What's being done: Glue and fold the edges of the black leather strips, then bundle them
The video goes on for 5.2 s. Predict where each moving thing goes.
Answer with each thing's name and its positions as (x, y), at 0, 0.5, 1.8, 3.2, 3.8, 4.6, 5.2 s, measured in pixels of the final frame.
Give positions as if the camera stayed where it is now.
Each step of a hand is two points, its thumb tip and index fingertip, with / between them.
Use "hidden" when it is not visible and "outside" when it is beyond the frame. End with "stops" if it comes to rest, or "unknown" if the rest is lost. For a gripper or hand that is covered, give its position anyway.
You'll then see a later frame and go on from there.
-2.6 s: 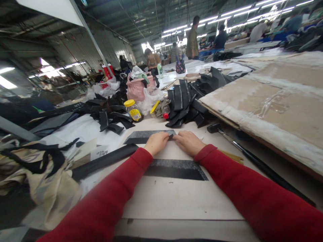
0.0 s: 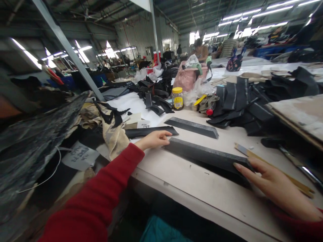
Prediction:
black leather strip with angled ends: (203, 157) (201, 158) (201, 160) (199, 159) (197, 159) (195, 159) (191, 158)
left hand: (170, 144)/(172, 137) (170, 145)/(172, 138) (168, 146)/(172, 147) (225, 180)/(224, 183) (232, 185)/(240, 186) (232, 185)/(240, 186) (231, 183)/(239, 183)

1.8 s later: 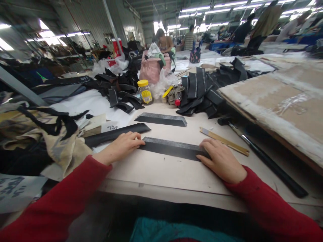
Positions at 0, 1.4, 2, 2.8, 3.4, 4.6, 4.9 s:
black leather strip with angled ends: (174, 151) (169, 151) (169, 152) (167, 152) (164, 152) stops
left hand: (140, 145)/(145, 145) (194, 164)/(194, 166) (199, 166)/(205, 165) (199, 166)/(205, 164) (198, 165)/(205, 162) (201, 155)/(199, 154) (198, 156)/(200, 145)
right hand: (199, 155)/(199, 149) (216, 167)/(212, 164) (217, 167)/(214, 160) (210, 158)/(206, 158) (209, 160)/(202, 153) (219, 178)/(209, 169) (215, 160)/(208, 160)

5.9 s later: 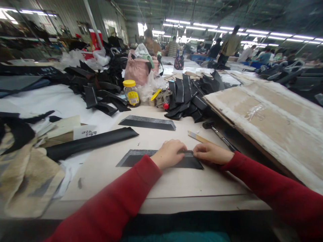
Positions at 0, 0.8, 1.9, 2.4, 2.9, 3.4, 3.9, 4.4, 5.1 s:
black leather strip with glued edge: (156, 155) (156, 155) (169, 153) (172, 153) (177, 154) (179, 157) (181, 157) (183, 155) (182, 165)
black leather strip with angled ends: (155, 160) (155, 160) (168, 157) (170, 157) (176, 157) (178, 159) (180, 158) (180, 157) (181, 167)
flat bamboo-handled blade tool: (205, 141) (205, 141) (205, 141) (205, 141) (206, 142) (203, 142) (221, 181) stops
left hand: (184, 155)/(187, 152) (184, 154)/(188, 155) (189, 173)/(191, 171) (191, 176)/(194, 174) (195, 181)/(201, 176) (193, 188)/(201, 183) (193, 191)/(203, 185) (193, 192)/(203, 187) (193, 200)/(201, 197)
right hand: (192, 156)/(195, 157) (196, 154)/(193, 158) (203, 172)/(198, 171) (201, 177)/(198, 179) (209, 151)/(201, 146) (203, 144)/(195, 138) (215, 183)/(202, 172) (207, 180)/(198, 171) (205, 185)/(196, 176)

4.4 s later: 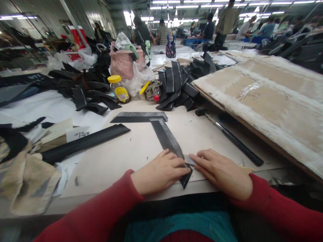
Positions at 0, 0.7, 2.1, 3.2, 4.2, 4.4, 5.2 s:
black leather strip with glued edge: (173, 145) (172, 155) (174, 165) (176, 168) (178, 178) (177, 179) (180, 178)
black leather strip with angled ends: (170, 147) (170, 156) (173, 168) (174, 169) (177, 180) (176, 180) (181, 178)
flat bamboo-handled blade tool: (217, 165) (216, 168) (205, 160) (192, 145) (191, 148) (190, 145) (186, 143)
left hand: (182, 179)/(192, 173) (182, 186)/(190, 182) (170, 171)/(178, 170) (166, 163)/(171, 160) (161, 158)/(163, 154) (160, 158)/(164, 154) (152, 140)/(156, 136)
right hand: (196, 166)/(189, 159) (194, 171)/(186, 164) (185, 164)/(180, 159) (172, 148)/(171, 146) (172, 151)/(169, 148) (170, 149)/(168, 147) (166, 146)/(166, 144)

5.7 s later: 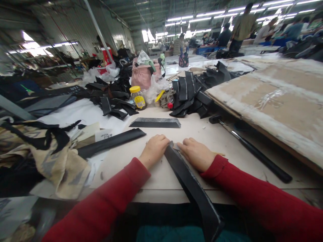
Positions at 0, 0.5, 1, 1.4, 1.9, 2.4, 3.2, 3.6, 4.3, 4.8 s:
black leather strip with glued edge: (193, 183) (195, 184) (196, 182) (196, 181) (198, 179) (198, 178) (196, 180) (194, 179) (192, 179) (190, 181)
black leather strip with angled ends: (194, 184) (196, 184) (197, 183) (198, 182) (200, 179) (199, 178) (197, 180) stops
flat bamboo-handled blade tool: (199, 150) (199, 151) (198, 151) (197, 149) (194, 144) (192, 140) (205, 137) stops
left hand: (168, 144)/(170, 144) (167, 147)/(170, 147) (167, 147)/(171, 146) (167, 148)/(171, 146) (166, 147)/(169, 147) (164, 146)/(167, 146) (167, 146)/(165, 143) (167, 145)/(165, 142) (159, 146)/(165, 144) (158, 143)/(163, 141)
right hand: (181, 150)/(180, 150) (180, 150)/(180, 150) (180, 151)/(179, 150) (178, 149)/(177, 147) (180, 147)/(174, 143) (178, 145)/(173, 143) (190, 139)/(184, 136) (172, 145)/(168, 143) (169, 147)/(170, 147) (194, 132)/(190, 131)

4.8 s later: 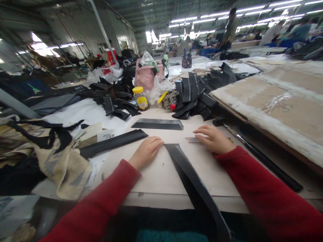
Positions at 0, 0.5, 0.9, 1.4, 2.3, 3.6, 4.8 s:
black leather strip with glued edge: (192, 186) (188, 185) (177, 148) (185, 151) (183, 151) stops
black leather strip with angled ends: (198, 186) (192, 186) (177, 145) (185, 145) (183, 147) (180, 154) (180, 154)
flat bamboo-handled blade tool: (209, 140) (210, 139) (214, 135) stops
black-handled hammer: (250, 147) (250, 147) (250, 147) (250, 147) (250, 147) (251, 149) (243, 162)
left hand: (159, 145)/(164, 144) (192, 188)/(200, 170) (166, 145)/(168, 144) (183, 144)/(188, 139) (186, 146)/(189, 147) (195, 153)/(197, 154) (195, 153)/(198, 154)
right hand: (197, 135)/(192, 134) (209, 139)/(205, 136) (213, 134)/(208, 130) (203, 143)/(198, 133) (208, 148)/(197, 147) (253, 154)/(248, 142) (255, 182)/(242, 161)

